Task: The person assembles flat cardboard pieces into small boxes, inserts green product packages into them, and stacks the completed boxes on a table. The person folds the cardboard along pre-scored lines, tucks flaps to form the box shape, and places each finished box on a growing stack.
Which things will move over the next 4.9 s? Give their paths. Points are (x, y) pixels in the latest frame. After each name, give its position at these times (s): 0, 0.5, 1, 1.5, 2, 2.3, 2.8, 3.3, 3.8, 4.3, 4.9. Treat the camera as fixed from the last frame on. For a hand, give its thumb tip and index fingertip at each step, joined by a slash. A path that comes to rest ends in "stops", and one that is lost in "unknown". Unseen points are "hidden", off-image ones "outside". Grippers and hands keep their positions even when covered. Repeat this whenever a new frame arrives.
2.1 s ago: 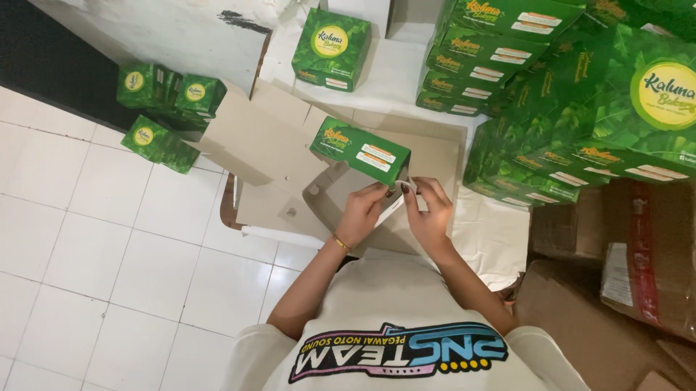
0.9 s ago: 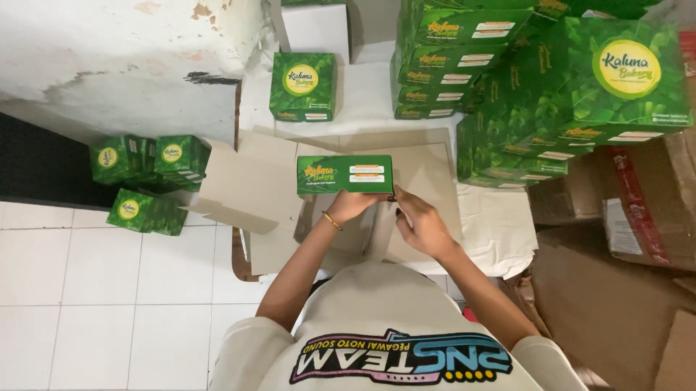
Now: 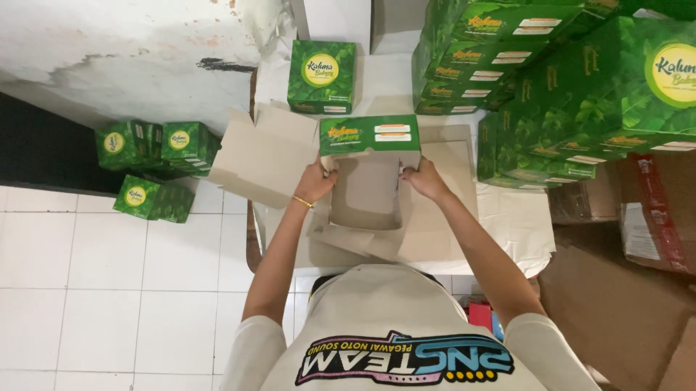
green Kaluna Bakery box: (368, 168) (372, 193) (368, 192) (369, 193) (339, 85) (328, 61) (349, 69) (394, 64) (375, 52) (388, 62) (415, 36)
green Kaluna Bakery box: (322, 76) (322, 76) (322, 76) (322, 76) (322, 76) (322, 76) (342, 94) (376, 88) (382, 96) (387, 108) (384, 106)
left hand: (336, 172)/(327, 150) (326, 195)/(334, 165) (349, 199)/(330, 180) (348, 203)/(331, 187) (283, 178)/(276, 160) (278, 112)/(268, 99) (311, 83)/(312, 83) (360, 85)/(354, 82) (357, 77)/(336, 75) (358, 83)/(337, 76) outside
right hand: (403, 174)/(401, 169) (409, 165)/(399, 153) (403, 192)/(406, 175) (396, 203)/(404, 194) (373, 109)/(387, 96) (350, 90)/(368, 82) (370, 91)/(384, 91) (415, 113)/(428, 113) (398, 116)/(418, 101) (408, 137)/(413, 118) outside

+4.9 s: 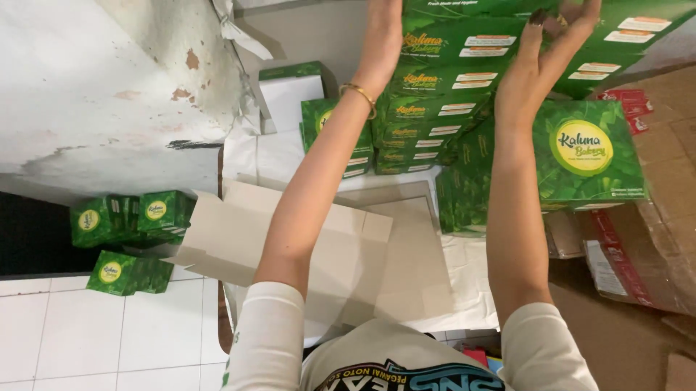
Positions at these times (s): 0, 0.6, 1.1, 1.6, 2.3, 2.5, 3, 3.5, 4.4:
green Kaluna Bakery box: (462, 43) (378, 57) (314, 123) (344, 141) (326, 140) stops
green Kaluna Bakery box: (468, 8) (380, 21) (294, 58) (336, 88) (345, 84) stops
die-cut cardboard box blank with green outside: (310, 255) (310, 255) (310, 255) (310, 255) (310, 255) (310, 255) (310, 255) (280, 253) (276, 237)
left hand: outside (298, 29)/(295, 10) (268, 122)/(271, 114) (306, 139)/(305, 130) (279, 99)/(276, 81) (278, 109)/(281, 99) (286, 254)/(282, 253) (304, 296)/(280, 306) (308, 289)/(308, 302)
right hand: (531, 29)/outside (433, 46)/outside (349, 124)/(365, 82) (356, 160)/(384, 126) (371, 174)/(377, 150) (366, 203)/(372, 181) (353, 296)/(348, 272) (360, 310)/(341, 290) (317, 296)/(318, 294)

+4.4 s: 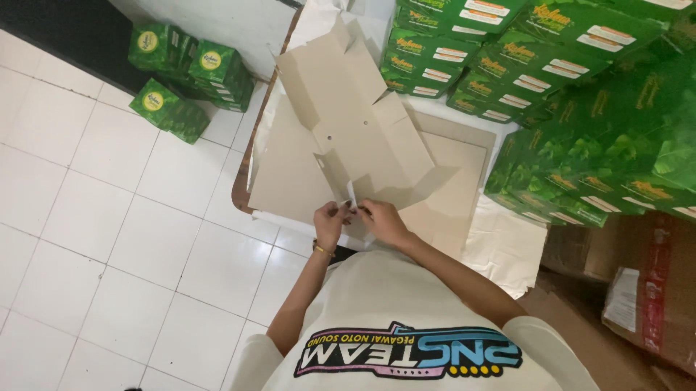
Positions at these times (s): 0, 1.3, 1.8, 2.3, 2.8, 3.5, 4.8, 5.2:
die-cut cardboard box blank with green outside: (357, 130) (352, 128) (358, 132) (354, 137) (357, 131) (336, 140) (356, 136) (356, 138)
left hand: (349, 203)/(344, 215) (340, 140)/(314, 137) (345, 192)/(325, 178) (350, 213)/(348, 222) (352, 217)/(347, 224) (345, 215)/(338, 219) (351, 219)/(346, 222) (340, 218)/(338, 219)
right hand: (360, 211)/(360, 210) (423, 197)/(422, 194) (366, 216)/(366, 211) (361, 217)/(356, 211) (360, 206)/(358, 195) (345, 196)/(341, 176) (367, 200)/(362, 188) (343, 218)/(341, 212)

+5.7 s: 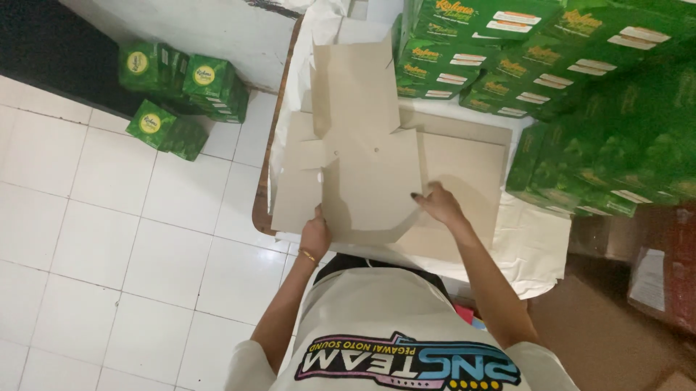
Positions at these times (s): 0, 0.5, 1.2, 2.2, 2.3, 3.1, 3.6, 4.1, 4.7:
die-cut cardboard box blank with green outside: (359, 150) (340, 131) (342, 132) (345, 134) (344, 134) (346, 136) (345, 144) (354, 149) (363, 168)
left hand: (325, 224)/(320, 203) (360, 218)/(356, 214) (366, 221)/(371, 203) (373, 223)/(375, 200) (371, 216)/(371, 198) (369, 204)/(372, 201) (373, 208)/(376, 205) (422, 146)/(389, 140) (391, 184)/(383, 182)
right hand: (415, 196)/(427, 184) (380, 198)/(378, 207) (378, 203)/(380, 213) (381, 205)/(383, 212) (384, 204)/(387, 206) (382, 205)/(390, 211) (386, 218)/(392, 223) (397, 236)/(400, 230) (406, 206)/(408, 211)

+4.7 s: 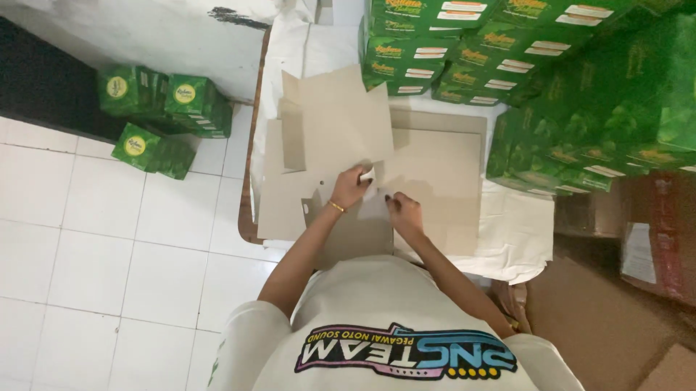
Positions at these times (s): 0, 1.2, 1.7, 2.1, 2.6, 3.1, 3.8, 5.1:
die-cut cardboard box blank with green outside: (343, 168) (341, 176) (348, 182) (350, 172) (391, 174) (404, 171) (421, 169) (422, 178)
left hand: (372, 181)/(365, 180) (375, 212)/(382, 198) (376, 211)/(382, 194) (379, 213)/(384, 196) (341, 195)/(313, 177) (358, 191)/(318, 170) (364, 204)/(360, 197) (345, 191)/(344, 192)
right hand: (389, 201)/(392, 206) (385, 194)/(389, 190) (388, 199)/(385, 198) (384, 199)/(389, 198) (392, 194)/(402, 187) (408, 221)/(422, 221) (362, 153)/(362, 157) (371, 197)/(370, 186)

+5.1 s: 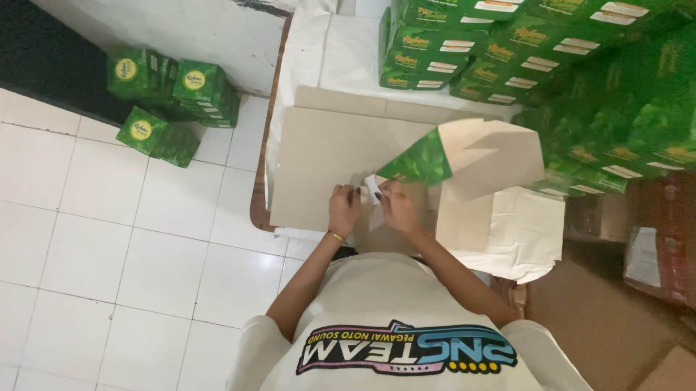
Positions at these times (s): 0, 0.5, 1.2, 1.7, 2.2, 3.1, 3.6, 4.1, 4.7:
die-cut cardboard box blank with green outside: (435, 182) (434, 186) (427, 189) (419, 185) (421, 183) (428, 186) (440, 190) (463, 208) (444, 205)
left hand: (357, 191)/(355, 192) (367, 197)/(358, 200) (362, 191)/(358, 196) (363, 195)/(355, 197) (370, 212)/(360, 181) (375, 202)/(378, 192) (386, 195)/(387, 194) (437, 205)/(427, 174) (403, 195)/(413, 164)
right hand: (382, 198)/(382, 187) (377, 202)/(377, 197) (368, 210)/(368, 198) (369, 192)/(374, 184) (371, 196)/(363, 194) (425, 171)/(422, 168) (403, 204)/(402, 209) (417, 203)/(423, 188) (402, 201)/(400, 189)

